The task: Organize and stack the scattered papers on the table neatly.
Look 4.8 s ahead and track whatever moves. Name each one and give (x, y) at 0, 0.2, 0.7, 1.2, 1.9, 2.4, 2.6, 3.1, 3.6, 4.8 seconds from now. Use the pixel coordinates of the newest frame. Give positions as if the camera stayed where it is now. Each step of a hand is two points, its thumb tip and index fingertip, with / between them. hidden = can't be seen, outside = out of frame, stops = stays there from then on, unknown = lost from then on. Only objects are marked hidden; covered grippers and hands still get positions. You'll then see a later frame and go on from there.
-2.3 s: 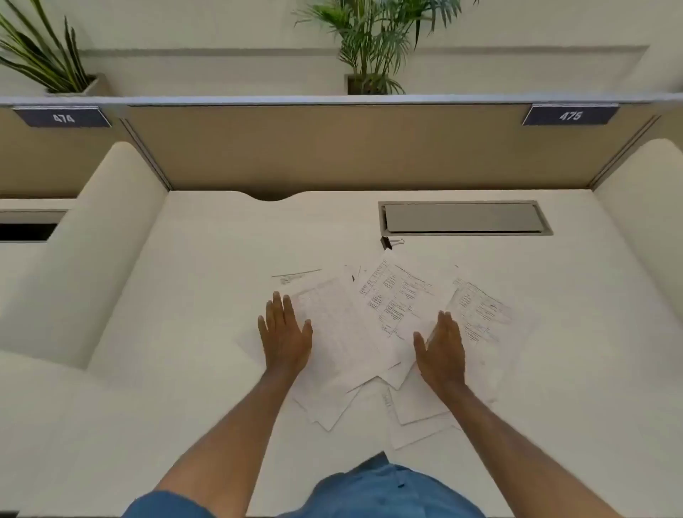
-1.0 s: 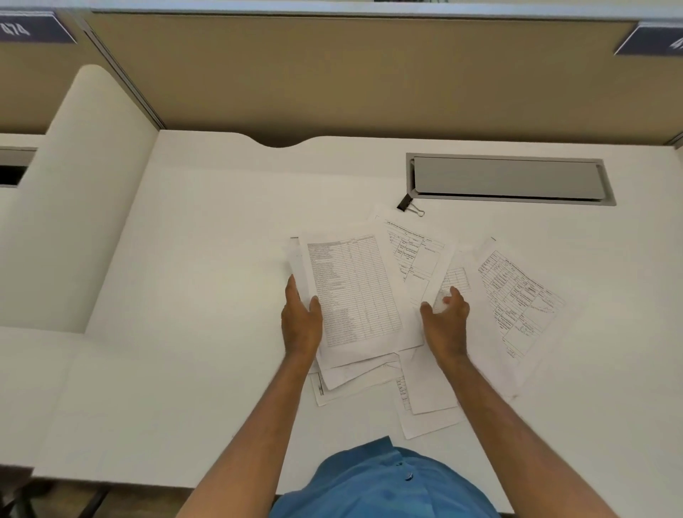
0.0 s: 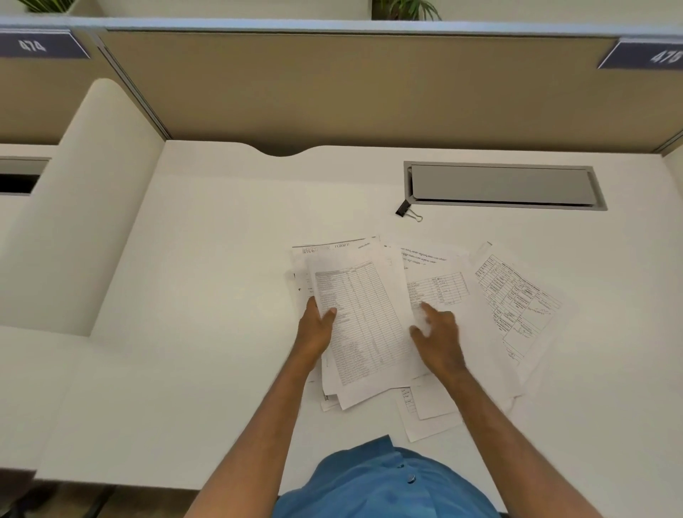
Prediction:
stack of printed papers: (361, 323) (366, 323) (383, 340) (374, 339) (379, 257) (385, 304) (380, 299) (407, 323) (383, 326) (387, 255)
left hand: (331, 309)/(325, 296) (327, 316)/(325, 298) (346, 334)/(345, 316) (348, 329)/(347, 315) (345, 267)/(341, 249) (363, 315)/(356, 292) (351, 304)/(346, 290) (322, 310)/(307, 300) (322, 315)/(318, 295) (333, 259)/(331, 245)
right hand: (419, 329)/(432, 305) (449, 328)/(486, 314) (430, 323)/(451, 310) (406, 335)/(407, 320) (428, 287)/(432, 268) (419, 320)/(426, 300) (422, 310)/(426, 299) (446, 333)/(457, 323) (428, 329)/(428, 314) (427, 282)/(432, 264)

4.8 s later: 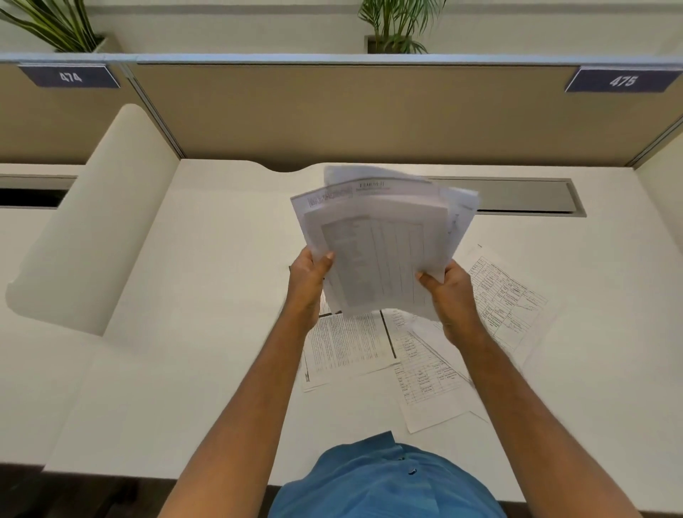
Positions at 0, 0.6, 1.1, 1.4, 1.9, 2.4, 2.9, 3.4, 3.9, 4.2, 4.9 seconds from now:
stack of printed papers: (382, 248) (395, 282) (391, 273) (394, 290) (363, 328) (367, 331) (369, 309) (399, 237) (400, 274) (393, 277) (381, 315)
printed sheets with timetable: (504, 304) (504, 304) (504, 304) (504, 304) (504, 304) (504, 304) (504, 304) (504, 304) (504, 304) (504, 304) (488, 321)
left hand: (334, 251)/(332, 241) (355, 286)/(354, 272) (356, 288)/(356, 275) (318, 305)/(295, 297) (321, 311)/(297, 306) (339, 319)/(320, 307) (327, 296)/(303, 295) (346, 242)/(354, 233) (359, 284)/(360, 272) (357, 292)/(358, 281) (346, 315)/(347, 311)
right hand: (418, 271)/(422, 255) (424, 303)/(432, 273) (424, 300)/(423, 283) (436, 307)/(433, 295) (408, 336)/(417, 311) (395, 334)/(396, 320) (401, 320)/(401, 303) (433, 269)/(442, 248) (430, 304)/(438, 282) (426, 303)/(428, 283) (479, 339)/(533, 350)

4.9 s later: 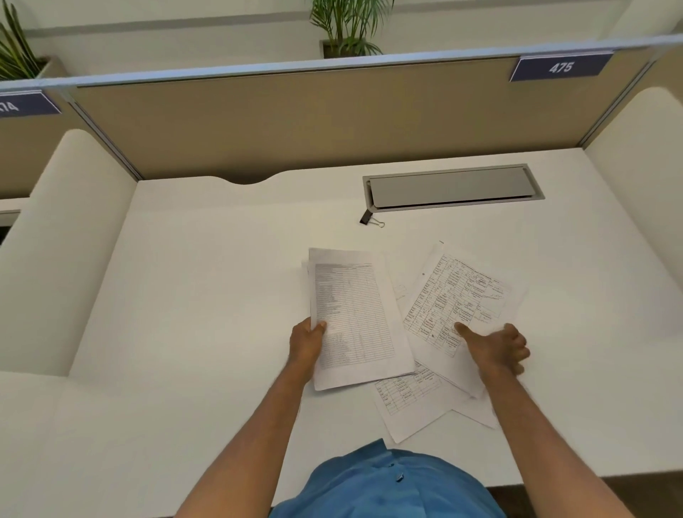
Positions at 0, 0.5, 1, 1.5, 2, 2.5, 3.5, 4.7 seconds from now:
stack of printed papers: (357, 318) (357, 318) (356, 318) (346, 341) (361, 327) stops
printed sheets with timetable: (459, 312) (456, 308) (455, 238) (393, 230) (353, 312) (354, 317) (354, 326) hidden
printed sheet with tables: hidden hidden (418, 365) (418, 365) (418, 365) (418, 365) (402, 243) (356, 321)
right hand: (456, 330)/(508, 334) (478, 325)/(506, 322) (499, 254)/(497, 253) (435, 243)/(448, 227) (391, 315)/(395, 286) (408, 320)/(446, 299) (421, 223)/(426, 220) (388, 313)/(402, 299)

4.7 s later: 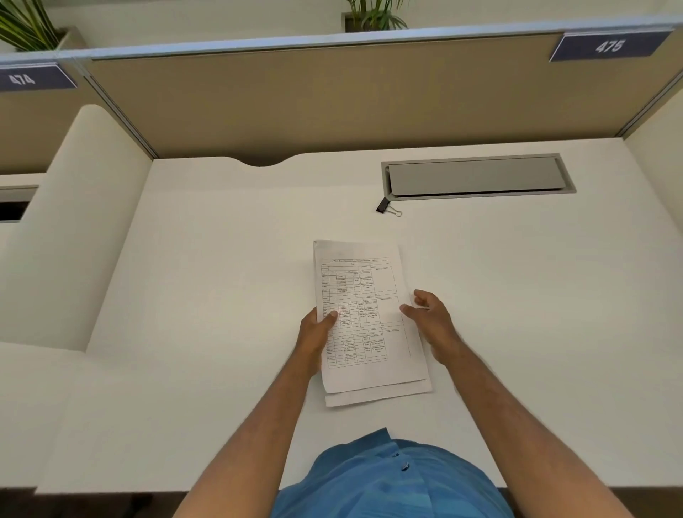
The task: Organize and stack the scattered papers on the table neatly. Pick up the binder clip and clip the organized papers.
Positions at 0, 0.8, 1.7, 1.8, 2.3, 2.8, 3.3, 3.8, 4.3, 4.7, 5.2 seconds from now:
stack of printed papers: (369, 323) (385, 255) (391, 302) (391, 302) (392, 289) (391, 290) (371, 249) (391, 229) (387, 256) (383, 299) (392, 256)
left hand: (337, 314)/(338, 306) (345, 271)/(346, 259) (342, 237)/(359, 261) (340, 234)/(361, 259) (366, 266)/(370, 253) (362, 277)/(366, 270) (330, 246)/(321, 231) (321, 255)/(318, 235) (323, 259)/(323, 252) (332, 299)/(337, 297) (313, 256)/(313, 243)
right hand: (402, 306)/(417, 293) (427, 268)/(431, 252) (448, 256)/(435, 252) (438, 269)/(431, 249) (424, 274)/(427, 258) (416, 294)/(413, 280) (437, 290)/(435, 273) (457, 258)/(468, 233) (456, 262)/(456, 248) (439, 304)/(430, 293) (439, 295)/(436, 281)

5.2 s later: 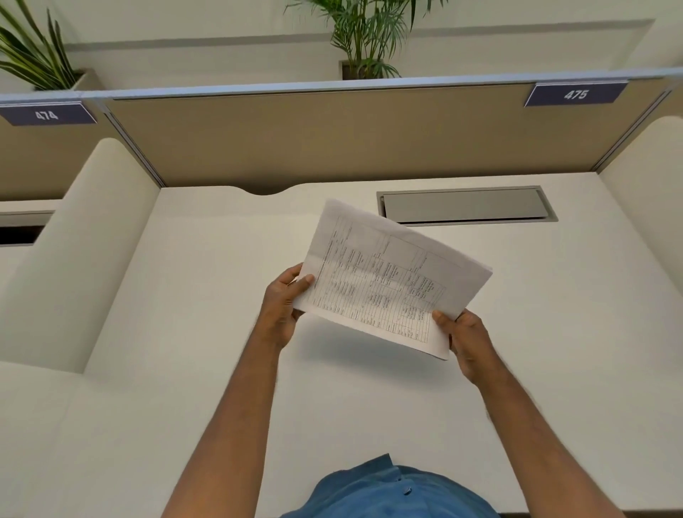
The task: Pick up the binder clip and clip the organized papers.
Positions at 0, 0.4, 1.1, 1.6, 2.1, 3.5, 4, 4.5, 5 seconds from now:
stack of printed papers: (387, 278) (371, 265) (373, 310) (374, 326) (375, 330) stops
black binder clip: (380, 232) (380, 232) (380, 232) (380, 232) (380, 232) (380, 232) (374, 232) (379, 244) (388, 285)
left hand: (314, 278)/(314, 265) (334, 269)/(331, 261) (343, 284)/(346, 280) (345, 297)/(345, 294) (339, 316)/(328, 322) (363, 274)/(344, 252) (363, 273)/(345, 252) (359, 265)/(346, 252) (382, 310)/(386, 308)
right hand: (433, 315)/(430, 302) (401, 326)/(402, 306) (430, 303)/(412, 309) (412, 322)/(415, 309) (411, 325)/(414, 314) (373, 242)/(374, 224) (375, 235)/(373, 226) (379, 247)/(378, 240) (391, 285)/(388, 283)

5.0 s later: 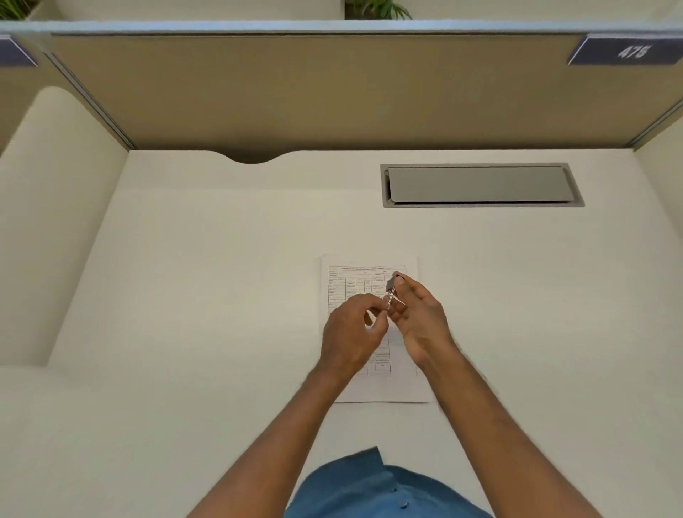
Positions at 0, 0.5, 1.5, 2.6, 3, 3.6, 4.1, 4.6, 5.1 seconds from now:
black binder clip: (392, 286) (395, 322) (390, 337) (378, 304) (370, 291) stops
left hand: (384, 316)/(388, 313) (368, 320)/(370, 318) (387, 333)/(382, 322) (377, 308)/(372, 310) (372, 295)/(367, 306) (354, 289)/(342, 252) (353, 292)/(342, 250) (341, 263)/(332, 256) (333, 274)/(345, 275)
right hand: (396, 286)/(391, 281) (401, 316)/(392, 311) (400, 316)/(398, 327) (374, 323)/(376, 309) (381, 292)/(380, 287) stops

